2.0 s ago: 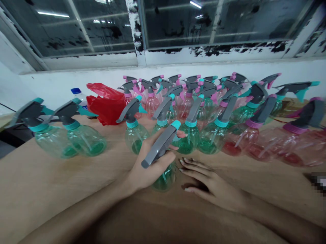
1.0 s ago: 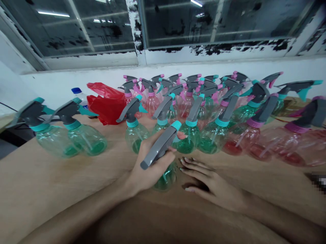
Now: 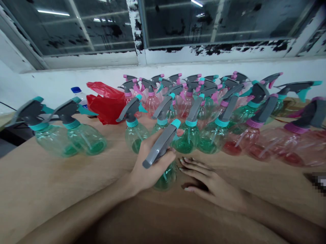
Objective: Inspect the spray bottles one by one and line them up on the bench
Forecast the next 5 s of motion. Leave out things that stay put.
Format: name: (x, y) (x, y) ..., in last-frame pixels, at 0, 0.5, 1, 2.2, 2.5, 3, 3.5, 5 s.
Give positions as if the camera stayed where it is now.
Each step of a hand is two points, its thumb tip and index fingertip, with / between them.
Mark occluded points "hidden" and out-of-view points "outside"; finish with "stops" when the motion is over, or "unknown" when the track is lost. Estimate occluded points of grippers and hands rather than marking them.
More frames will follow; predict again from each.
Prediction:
green spray bottle with grey and teal trigger: (164, 161) (164, 161) (164, 161) (163, 165) (164, 162) (164, 162) hidden (104, 142)
left hand: (172, 149)/(181, 138) (174, 148)/(179, 143) (175, 148)/(177, 147) (171, 152)/(182, 143) (173, 149)/(178, 147) (174, 149)/(179, 148) unknown
right hand: (189, 191)/(180, 169) (189, 190)/(180, 169) (189, 190)/(180, 169) (189, 190)/(180, 170) (189, 190)/(179, 169) (189, 189)/(180, 170) (189, 189)/(179, 169) (124, 122)/(122, 110)

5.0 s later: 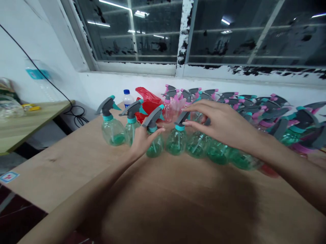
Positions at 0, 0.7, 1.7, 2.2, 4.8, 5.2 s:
green spray bottle with grey and teal trigger: (153, 136) (156, 131) (156, 127) stops
green spray bottle with grey and teal trigger: (178, 134) (178, 134) (177, 144) (186, 185) (219, 181) (220, 181)
left hand: (163, 129)/(159, 126) (168, 125)/(163, 118) (144, 159)/(141, 147) (201, 204)/(189, 172) (242, 177)/(257, 161) (243, 178)/(261, 162)
right hand: (190, 123)/(185, 113) (179, 125)/(173, 119) (178, 135)/(175, 133) (232, 208)/(203, 173) (238, 207)/(226, 175) (238, 206)/(226, 173)

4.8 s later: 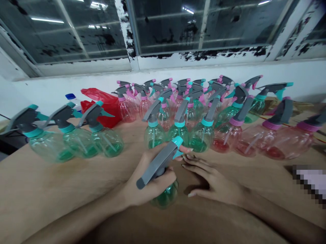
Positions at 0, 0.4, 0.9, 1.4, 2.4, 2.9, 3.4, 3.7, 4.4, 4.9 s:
green spray bottle with grey and teal trigger: (162, 179) (163, 179) (161, 180) (162, 174) (162, 174) (162, 174) (160, 176) (158, 175) stops
left hand: (171, 173)/(187, 152) (171, 174)/(189, 152) (169, 170)/(182, 165) (171, 167)/(184, 147) (170, 165)/(183, 148) (171, 166)/(183, 146) (169, 164)/(178, 160) (168, 163)/(177, 153) (171, 159)/(180, 145) (171, 159)/(178, 145)

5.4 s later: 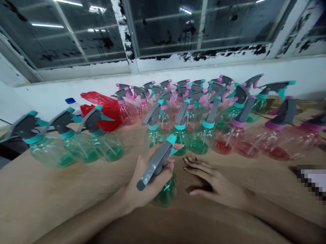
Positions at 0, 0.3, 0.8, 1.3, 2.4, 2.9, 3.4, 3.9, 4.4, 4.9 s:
left hand: (172, 162)/(179, 148) (172, 164)/(179, 147) (173, 163)/(180, 149) (169, 164)/(177, 157) (170, 159)/(176, 154) (171, 159)/(176, 149) (170, 162)/(175, 154) (168, 163)/(174, 157) (168, 162)/(176, 149) (169, 162)/(177, 149)

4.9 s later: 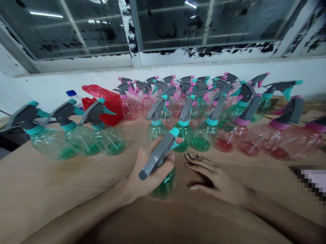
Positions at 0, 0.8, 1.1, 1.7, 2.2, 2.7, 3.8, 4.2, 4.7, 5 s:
green spray bottle with grey and teal trigger: (161, 171) (162, 170) (161, 170) (162, 172) (161, 169) (161, 169) (128, 137) (127, 134) stops
left hand: (172, 157)/(180, 144) (172, 158)/(180, 144) (172, 156)/(180, 142) (170, 159)/(181, 153) (172, 153)/(175, 150) (170, 154)/(175, 147) (97, 168)/(102, 145) (114, 169)/(121, 160) (159, 137)/(149, 127) (162, 136)/(147, 128)

